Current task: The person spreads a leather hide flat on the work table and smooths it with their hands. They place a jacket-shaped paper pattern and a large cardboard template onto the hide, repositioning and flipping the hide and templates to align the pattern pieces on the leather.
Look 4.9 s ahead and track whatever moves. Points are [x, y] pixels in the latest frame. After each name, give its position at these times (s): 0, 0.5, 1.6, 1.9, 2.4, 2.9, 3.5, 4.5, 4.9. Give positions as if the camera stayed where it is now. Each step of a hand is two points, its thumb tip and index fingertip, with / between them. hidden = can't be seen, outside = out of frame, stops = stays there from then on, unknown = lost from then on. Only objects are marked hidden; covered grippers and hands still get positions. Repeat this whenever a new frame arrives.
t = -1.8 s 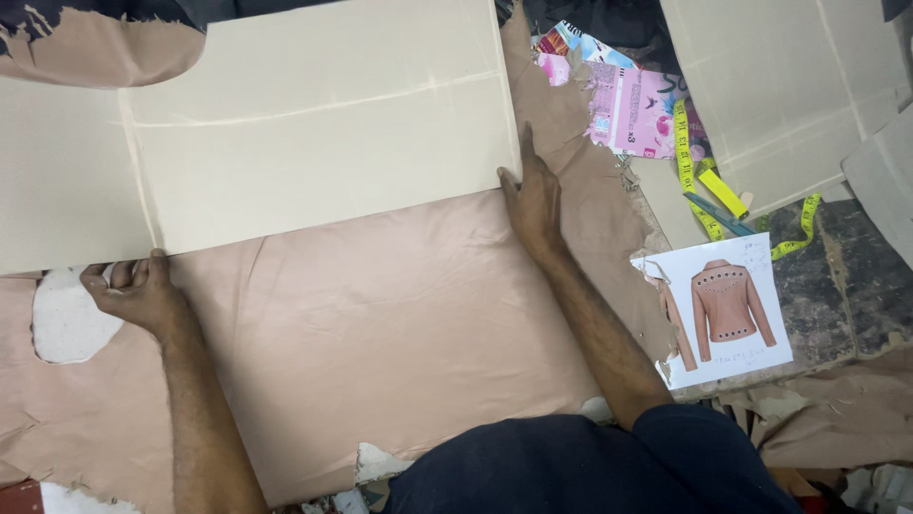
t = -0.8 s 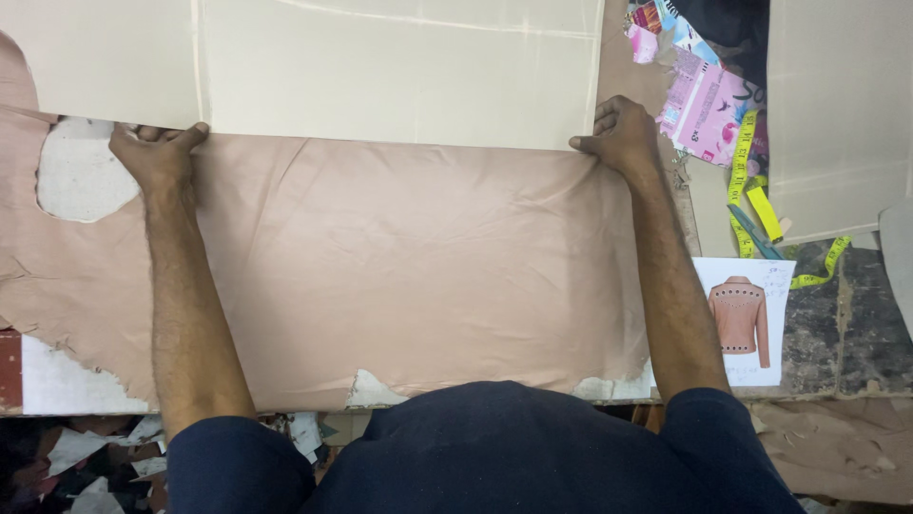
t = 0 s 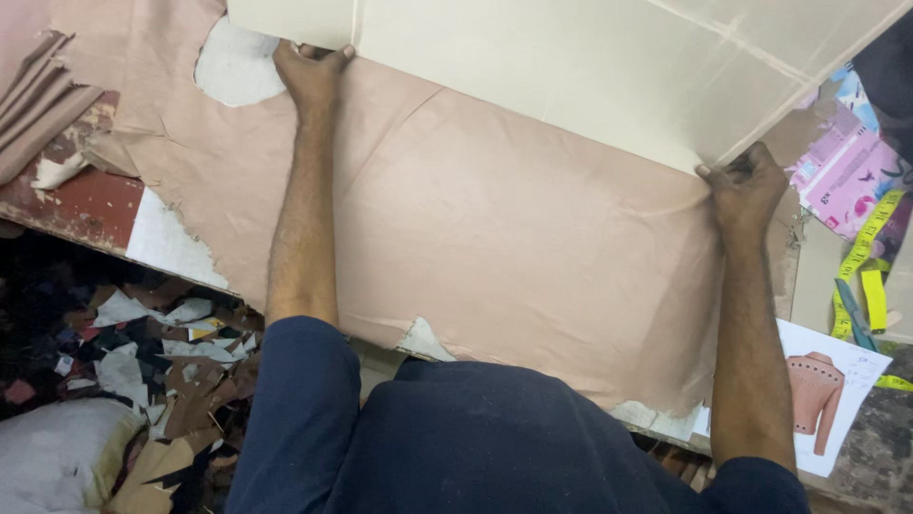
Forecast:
plain cream cardboard template: [571, 50] [507, 53] [591, 48] [604, 34] [581, 14] outside outside outside outside
left hand: [356, 36]/[317, 6] [351, 40]/[316, 17] [354, 28]/[309, 3] [348, 30]/outside [310, 101]/[224, 45] [169, 177]/[131, 153] [158, 177]/[126, 172] [159, 182]/[145, 184] [155, 185]/[152, 191]
right hand: [702, 171]/[721, 156] [688, 172]/[709, 159] [689, 166]/[711, 155] [689, 163]/[710, 154] [684, 164]/[713, 151] [688, 161]/[718, 151] [684, 160]/[716, 150] outside outside

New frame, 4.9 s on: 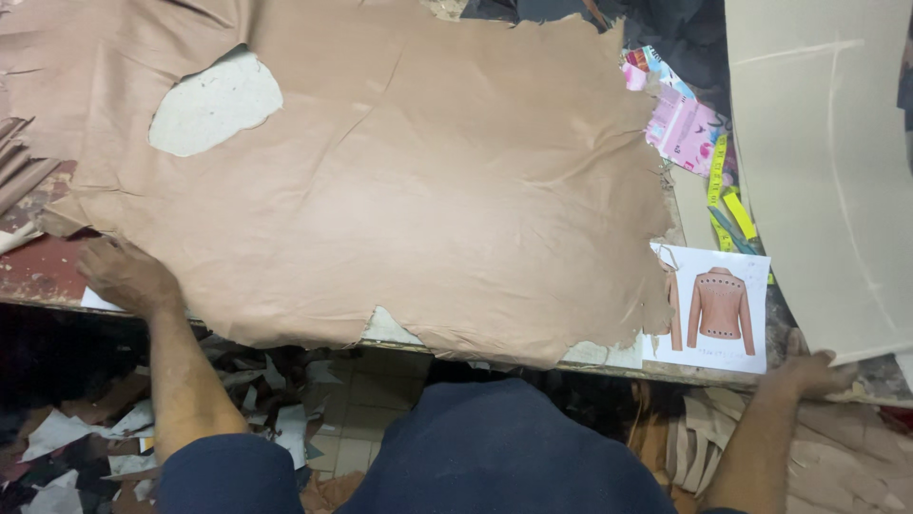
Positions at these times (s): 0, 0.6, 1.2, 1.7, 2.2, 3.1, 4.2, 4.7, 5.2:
plain cream cardboard template: [825, 164] [821, 181] [801, 166] [784, 158] stops
tan leather hide with a large hole: [378, 171] [378, 171] [378, 171] [384, 187] [375, 129] outside outside stops
tan leather hide with tiny holes: outside outside outside outside outside outside [27, 275] [375, 236] [396, 250]
left hand: [115, 232]/[111, 239] [118, 239]/[113, 245] [117, 241]/[108, 242] [113, 228]/[106, 230] [175, 93]/[188, 77] outside outside [143, 112]/[130, 95] [194, 297]/[168, 289]
right hand: [846, 343]/[873, 341] [833, 337]/[867, 335] [825, 327]/[839, 337] [630, 298]/[653, 285] [584, 208]/[584, 215] outside [374, 218]/[353, 197] [608, 174]/[609, 136] [556, 375]/[569, 369]

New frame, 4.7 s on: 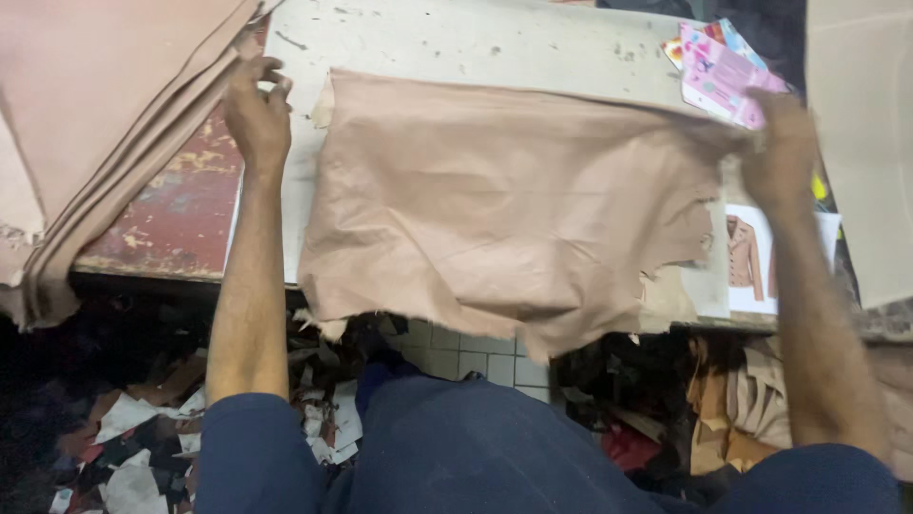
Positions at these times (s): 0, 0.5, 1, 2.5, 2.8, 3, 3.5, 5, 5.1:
tan leather hide with tiny holes: [499, 207] [502, 223] [496, 221] hidden outside [553, 2] [538, 110] [516, 135] [507, 137]
left hand: [291, 89]/[280, 73] [313, 272]/[288, 265] [256, 216]/[253, 222] unknown
right hand: [734, 143]/[743, 107] [652, 335]/[662, 330] [636, 346]/[630, 350] unknown

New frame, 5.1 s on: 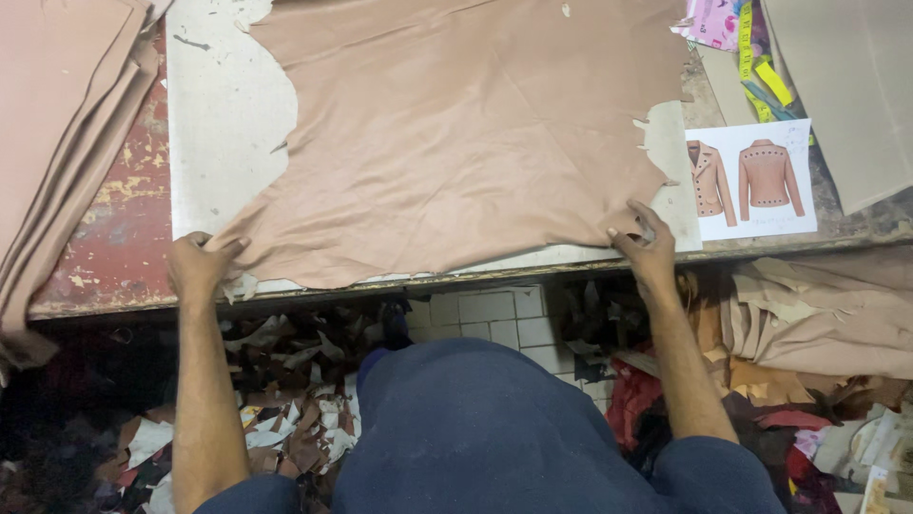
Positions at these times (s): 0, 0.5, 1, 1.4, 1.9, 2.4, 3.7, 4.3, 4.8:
tan leather hide with tiny holes: [464, 121] [460, 131] [476, 136] [476, 136] [476, 136] [476, 136] [476, 136] [478, 101] [470, 114]
left hand: [244, 242]/[220, 244] [216, 237]/[187, 232] [368, 280]/[354, 247] [478, 284]/[494, 258] [504, 298]/[496, 268] [542, 343]/[558, 333] [319, 41]/[280, 7] outside outside
right hand: [610, 232]/[628, 201] [594, 233]/[604, 209] [603, 242]/[594, 218] [566, 188]/[581, 144] [579, 197]/[583, 150] [363, 275]/[370, 205] unknown

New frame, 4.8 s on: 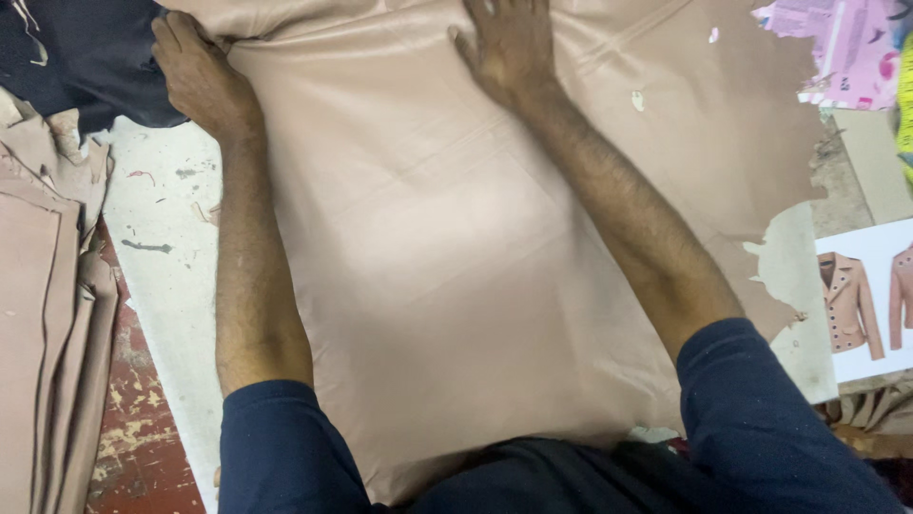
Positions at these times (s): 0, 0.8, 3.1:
tan leather hide with tiny holes: [492, 200] [471, 215] [471, 215]
left hand: [206, 20]/[185, 6] [330, 227]/[283, 187] outside

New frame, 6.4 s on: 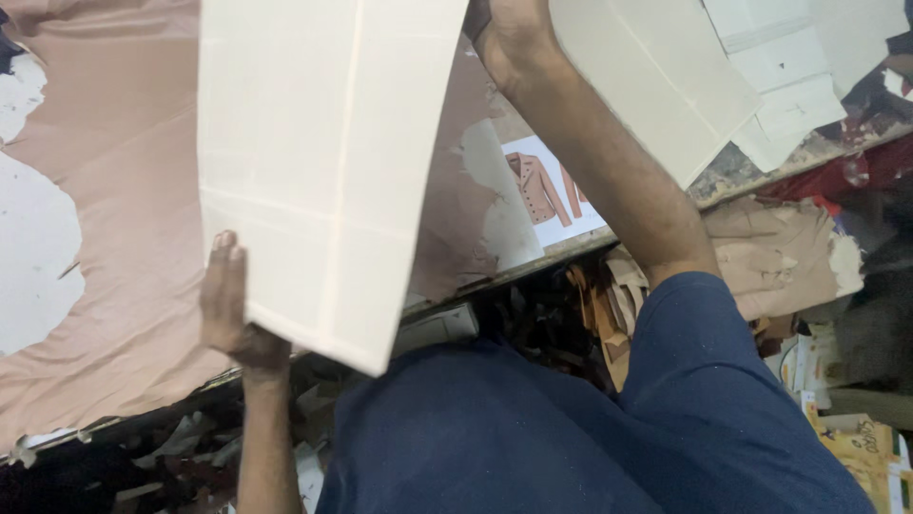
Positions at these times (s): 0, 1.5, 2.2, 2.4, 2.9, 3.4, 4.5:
cardboard template with purple Solero print: [321, 143] [208, 295] [307, 226] [313, 216] [311, 227] [312, 226] [305, 232]
left hand: [277, 273]/[239, 253] outside [103, 295]/[102, 284] [116, 278]/[96, 267] [122, 280]/[95, 265] stops
right hand: outside [437, 242]/[452, 214] [481, 201]/[492, 166] [489, 198]/[505, 160] [488, 205]/[506, 168] [488, 206]/[505, 171] [488, 209]/[503, 176]

